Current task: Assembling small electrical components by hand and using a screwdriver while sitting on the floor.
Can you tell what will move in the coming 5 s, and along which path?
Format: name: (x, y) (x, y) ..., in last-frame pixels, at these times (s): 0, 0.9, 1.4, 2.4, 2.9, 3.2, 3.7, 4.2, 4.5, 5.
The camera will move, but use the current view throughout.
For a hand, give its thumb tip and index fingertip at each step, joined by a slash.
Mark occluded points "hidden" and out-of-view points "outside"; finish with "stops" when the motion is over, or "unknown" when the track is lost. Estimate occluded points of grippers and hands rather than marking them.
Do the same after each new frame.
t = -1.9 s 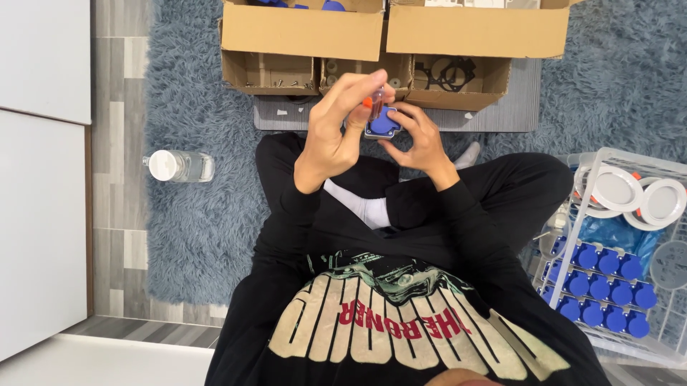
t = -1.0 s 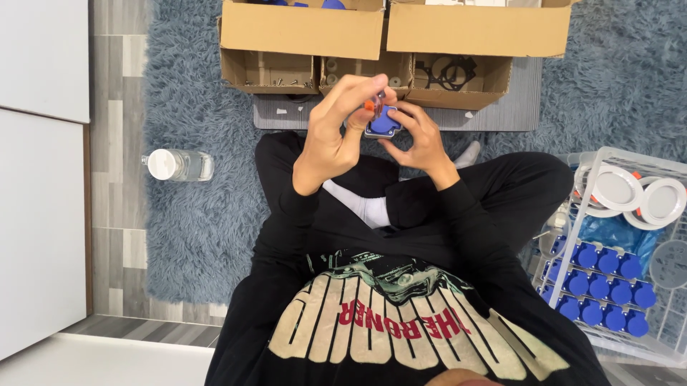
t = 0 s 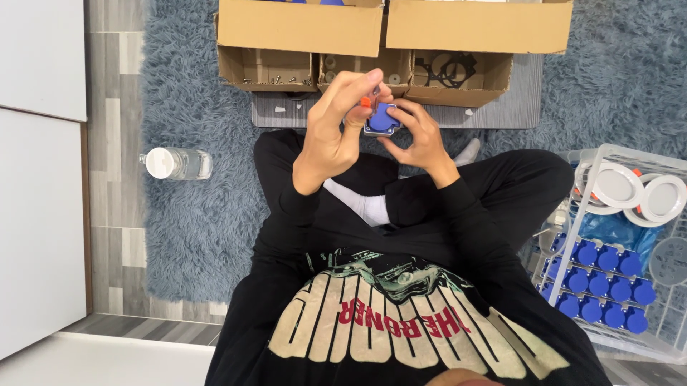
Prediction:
orange-handled screwdriver: (371, 101) (372, 99) (373, 100) (354, 114) (209, 103) (221, 87) (217, 93) (220, 95) (211, 132) (240, 203)
small metal screw: hidden hidden hidden hidden hidden hidden hidden (260, 56) (278, 69) (358, 161)
left hand: (375, 107)/(380, 76) (382, 108)/(378, 73) (379, 109)/(380, 76) (371, 120)/(362, 85) (238, 90)/(162, 100) (244, 82)/(186, 88) (236, 91)/(180, 93) (237, 97)/(183, 102) (224, 131)/(150, 161) (256, 212)/(162, 223)
right hand: (382, 137)/(389, 108) (382, 137)/(390, 108) (383, 137)/(390, 109) (380, 136)/(387, 110) (381, 138)/(390, 111) (381, 140)/(389, 113) (387, 146)/(394, 123) (389, 152)/(393, 131) (387, 152)/(394, 130) (399, 157)/(405, 131)

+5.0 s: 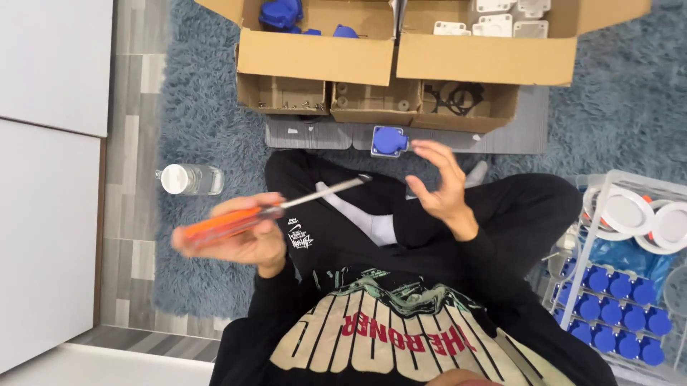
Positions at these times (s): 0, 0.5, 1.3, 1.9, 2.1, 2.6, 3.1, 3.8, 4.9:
orange-handled screwdriver: (252, 217) (313, 196) (313, 194) (308, 185) (287, 182) (280, 155) (302, 140) (325, 122) (374, 107)
small metal screw: (365, 178) (405, 194) (404, 188) (404, 183) (386, 173) (360, 143) (373, 145) (370, 141) hidden
left hand: (267, 225)/(179, 234) (327, 204)/(253, 183) (325, 197)/(251, 182) (321, 188)/(247, 172) (300, 182)/(221, 175) (301, 153)/(219, 149) (323, 141)/(248, 124) (347, 125)/(296, 98) (390, 110)/(380, 80)
right hand: (406, 173)/(412, 149) (416, 182)/(401, 179) (410, 186)/(416, 181) (406, 184)/(413, 176) (394, 170)/(399, 157) (373, 155)/(375, 149) (387, 154)/(396, 158) (389, 156)/(404, 162) (390, 158)/(404, 165)

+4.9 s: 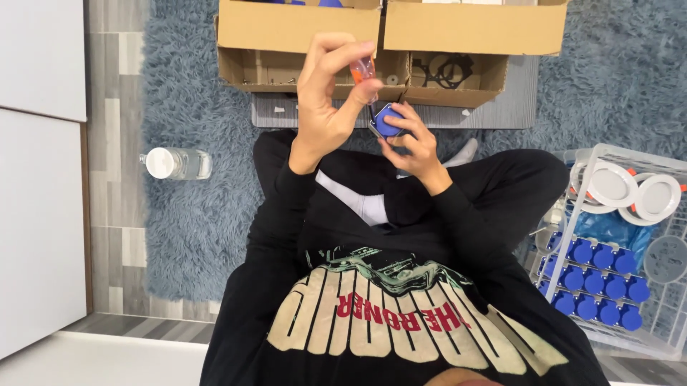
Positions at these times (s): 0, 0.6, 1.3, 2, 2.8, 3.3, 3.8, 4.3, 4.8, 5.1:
orange-handled screwdriver: (365, 77) (366, 76) (369, 72) (370, 79) (375, 73) (379, 76) (377, 78) (383, 78) (381, 75) (377, 78)
left hand: (382, 82)/(370, 47) (364, 71)/(370, 36) (392, 85)/(380, 45) (369, 74)/(379, 41) (388, 83)/(382, 42) (385, 83)/(384, 46) (382, 83)/(384, 47) (387, 85)/(391, 51) (387, 85)/(386, 46) (394, 89)/(385, 47)

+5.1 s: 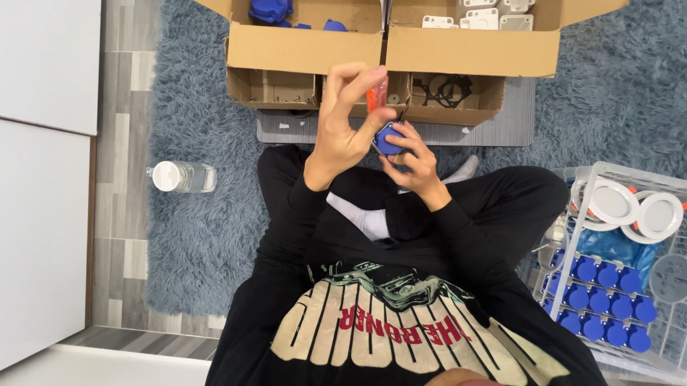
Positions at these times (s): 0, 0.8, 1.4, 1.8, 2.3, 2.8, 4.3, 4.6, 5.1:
left hand: (392, 109)/(383, 71) (380, 102)/(387, 73) (400, 117)/(383, 79) (386, 104)/(388, 75) (384, 105)/(386, 73) (381, 104)/(385, 70) (374, 109)/(387, 72) stops

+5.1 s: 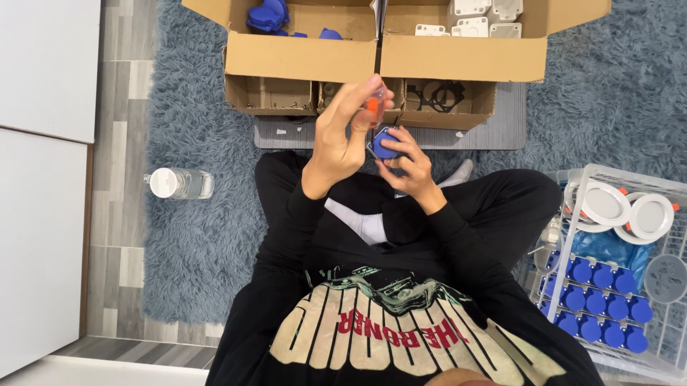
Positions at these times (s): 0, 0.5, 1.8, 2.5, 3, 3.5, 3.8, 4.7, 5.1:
orange-handled screwdriver: (375, 106) (374, 101) (343, 131) (390, 227) (382, 215) stops
white socket box with blue cap: (384, 144) (385, 144) (385, 144) (392, 143) (409, 165) (413, 172) (417, 178) (395, 199) (391, 199)
left hand: (374, 115)/(381, 77) (376, 111)/(374, 72) (364, 144)/(329, 93) (387, 222)/(398, 229) (397, 299)/(410, 294) (409, 337)/(412, 334) (409, 268)/(414, 266) (390, 205)/(389, 180) (386, 202)/(389, 182)
right hand: (377, 157)/(385, 161) (377, 161)/(392, 168) (378, 156)/(387, 161) (380, 155)/(409, 129) (400, 180)/(428, 154) (407, 188)/(436, 160) (409, 195)/(442, 164) (397, 208)/(400, 183) (394, 212)/(398, 179)

